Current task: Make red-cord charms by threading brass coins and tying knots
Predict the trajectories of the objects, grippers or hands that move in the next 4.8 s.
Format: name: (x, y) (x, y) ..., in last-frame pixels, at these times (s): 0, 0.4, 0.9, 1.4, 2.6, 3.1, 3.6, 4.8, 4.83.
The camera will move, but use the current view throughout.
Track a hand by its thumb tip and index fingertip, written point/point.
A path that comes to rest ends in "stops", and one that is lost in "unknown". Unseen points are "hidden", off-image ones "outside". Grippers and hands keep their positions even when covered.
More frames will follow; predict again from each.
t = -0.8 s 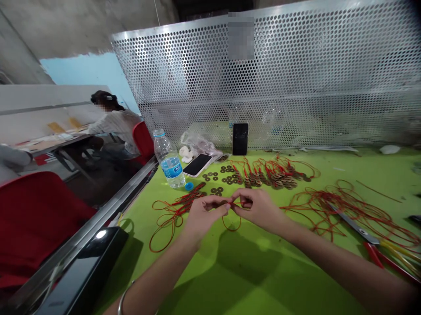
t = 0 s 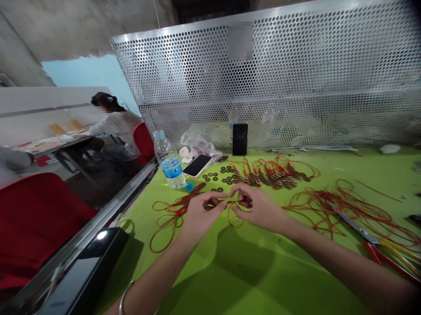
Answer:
red cord: (233, 208) (231, 210) (233, 213) (224, 215) (229, 207) (230, 210) (224, 219) (229, 206) (229, 206)
left hand: (228, 203)/(229, 197) (228, 203)/(228, 198) (231, 206)/(230, 208) (229, 204)/(229, 203) (225, 207)/(231, 206) (226, 208)/(230, 200) (231, 211)/(232, 205) (229, 205)/(221, 211) (229, 205)/(221, 211)
right hand: (235, 209)/(230, 199) (231, 207)/(228, 208) (232, 211)/(228, 215) (230, 207)/(228, 205) stops

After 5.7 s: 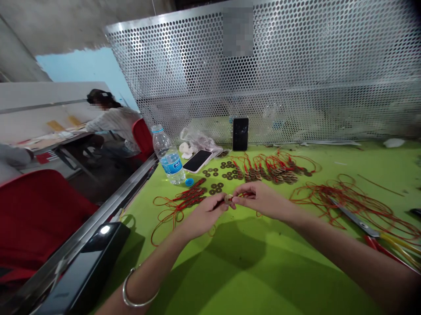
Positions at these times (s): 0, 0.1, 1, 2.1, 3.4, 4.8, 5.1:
red cord: (234, 199) (234, 199) (231, 191) (250, 237) (245, 224) (248, 216) (248, 217)
brass coin: (228, 199) (227, 201) (216, 192) (174, 257) (114, 260) stops
left hand: (230, 205)/(233, 211) (227, 205)/(231, 209) (216, 193)/(212, 200) (177, 270)/(174, 260) (119, 261)/(114, 270) (122, 257)/(118, 264) (124, 257)/(119, 265)
right hand: (231, 202)/(233, 207) (231, 203)/(233, 207) (242, 192)/(242, 193) (317, 228)/(313, 224) (367, 192)/(375, 202) (378, 181)/(384, 184) (374, 182)/(381, 185)

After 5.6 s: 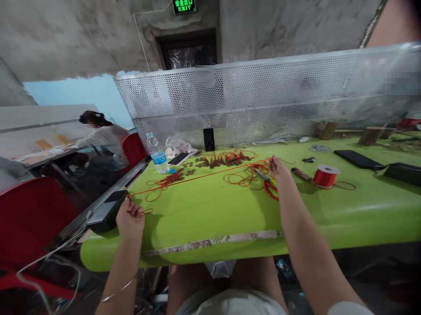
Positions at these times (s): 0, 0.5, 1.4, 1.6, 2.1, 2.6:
red cord: (201, 176) (200, 176) (201, 176) (200, 178) (203, 191) (216, 189)
brass coin: (128, 198) (128, 197) (128, 198) (129, 197) (141, 194) (193, 186)
left hand: (132, 199)/(130, 201) (131, 199)/(129, 201) (132, 198)/(130, 201) (133, 197)/(132, 200) (144, 194)/(140, 198) (193, 187)/(191, 185)
right hand: (273, 158)/(273, 158) (273, 158)/(273, 158) (272, 157)/(275, 158) (270, 156)/(274, 157) (250, 156)/(252, 154) (220, 167)/(220, 164)

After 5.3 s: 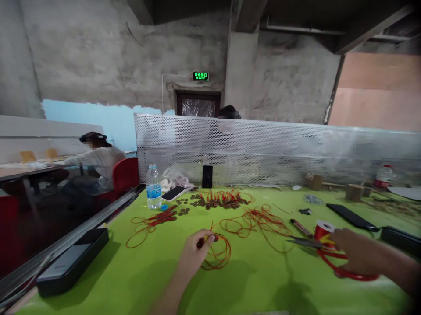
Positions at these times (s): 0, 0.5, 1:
scissors with red and yellow handles: (324, 249) (303, 228) (258, 260)
left hand: (215, 235)/(216, 240) (217, 234)/(218, 239) (221, 241)/(222, 245)
right hand: (340, 263)/(333, 247) (308, 236)/(316, 246) (270, 269)/(259, 277)

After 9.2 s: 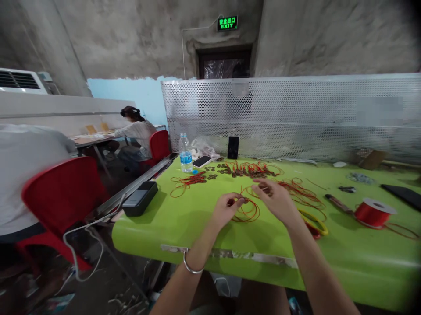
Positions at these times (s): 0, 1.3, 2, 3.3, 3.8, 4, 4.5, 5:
red cord: (247, 208) (226, 218) (212, 208) (208, 231) (196, 221) (192, 219) (213, 236) (226, 230)
brass coin: (244, 200) (194, 197) (195, 201) (117, 214) (159, 213) (174, 213) (209, 212) (218, 201)
left hand: (245, 198)/(246, 202) (195, 197)/(194, 202) (197, 201)/(193, 207) (122, 215)/(117, 216) unknown
right hand: (254, 187)/(253, 183) (337, 188)/(318, 192) (219, 212)/(220, 219) (295, 247)/(296, 254) (308, 237)/(307, 244) (307, 229)/(305, 235) (246, 207)/(247, 213) (223, 202)/(222, 205)

